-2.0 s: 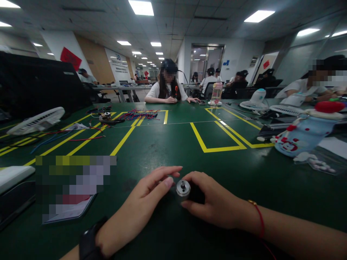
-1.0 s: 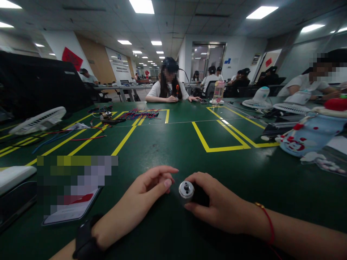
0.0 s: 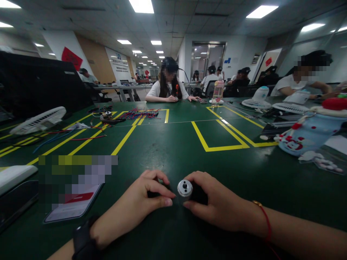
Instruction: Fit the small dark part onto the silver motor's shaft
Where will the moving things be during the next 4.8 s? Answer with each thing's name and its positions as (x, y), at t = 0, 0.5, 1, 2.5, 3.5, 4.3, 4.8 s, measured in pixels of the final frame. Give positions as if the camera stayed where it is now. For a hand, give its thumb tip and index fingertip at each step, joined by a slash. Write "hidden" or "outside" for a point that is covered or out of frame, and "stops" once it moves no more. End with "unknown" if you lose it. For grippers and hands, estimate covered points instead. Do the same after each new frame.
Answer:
small dark metal pinion gear: (185, 186) (185, 186) (185, 186) (185, 186) hidden (172, 200) (170, 201)
left hand: (173, 201)/(177, 200) (168, 185)/(176, 184) (154, 198)/(169, 191) (166, 175)/(172, 174) (184, 184)/(189, 187) (173, 200)/(176, 203) (168, 186)/(173, 190)

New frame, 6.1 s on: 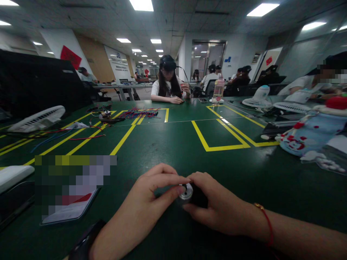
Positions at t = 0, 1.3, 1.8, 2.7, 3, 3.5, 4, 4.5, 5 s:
small dark metal pinion gear: (185, 186) (185, 188) (185, 188) (172, 182) (170, 198) (169, 201) (169, 201) (173, 190) (185, 184)
left hand: (183, 187)/(193, 180) (159, 174)/(166, 172) (174, 183)/(183, 182) (170, 180)/(173, 184) (169, 194)/(173, 201) (163, 180)/(170, 181) (159, 188)/(166, 187) (172, 191)/(175, 191) (182, 187)/(193, 182)

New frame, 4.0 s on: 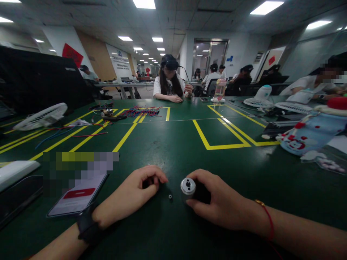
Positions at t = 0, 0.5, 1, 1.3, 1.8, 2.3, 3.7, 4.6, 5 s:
small dark metal pinion gear: (170, 196) (174, 185) (186, 180) (186, 183) (186, 183) (186, 183) (174, 194) (171, 198) (171, 198)
left hand: (161, 184)/(167, 183) (173, 187)/(177, 186) (183, 183)/(194, 178) (183, 184)/(195, 179) (164, 174)/(171, 174) (159, 167)/(164, 164) (174, 195)/(180, 195) (156, 164)/(162, 161) (162, 191)/(166, 189)

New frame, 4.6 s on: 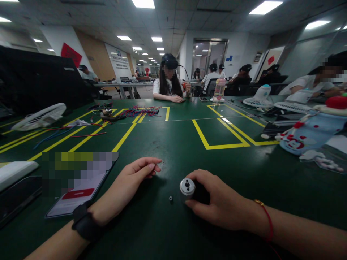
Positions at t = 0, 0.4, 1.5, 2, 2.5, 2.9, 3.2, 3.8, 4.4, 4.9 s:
small dark metal pinion gear: (171, 199) (171, 199) (185, 184) (186, 184) (186, 184) (186, 184) (186, 184) (172, 188) (170, 199) (170, 199)
left hand: (155, 165)/(161, 161) (162, 191)/(166, 189) (184, 184)/(195, 177) (168, 178)/(177, 181) (159, 169)/(165, 167) (171, 175)/(177, 169) (186, 183)/(192, 185) (170, 187)/(176, 189) (167, 182)/(174, 184) (161, 168)/(165, 171)

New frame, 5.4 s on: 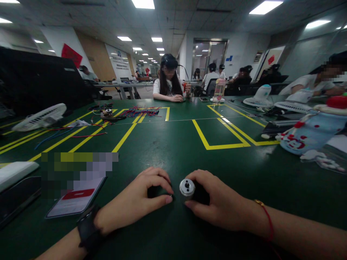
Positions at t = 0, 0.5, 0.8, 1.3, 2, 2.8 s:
small dark metal pinion gear: (172, 196) (185, 182) (186, 184) (185, 184) (185, 184) (174, 179)
left hand: (171, 198)/(173, 197) (182, 183)/(193, 177) (183, 184)/(194, 173) (164, 173)/(172, 175) (160, 167)/(165, 167) (173, 179)/(180, 177)

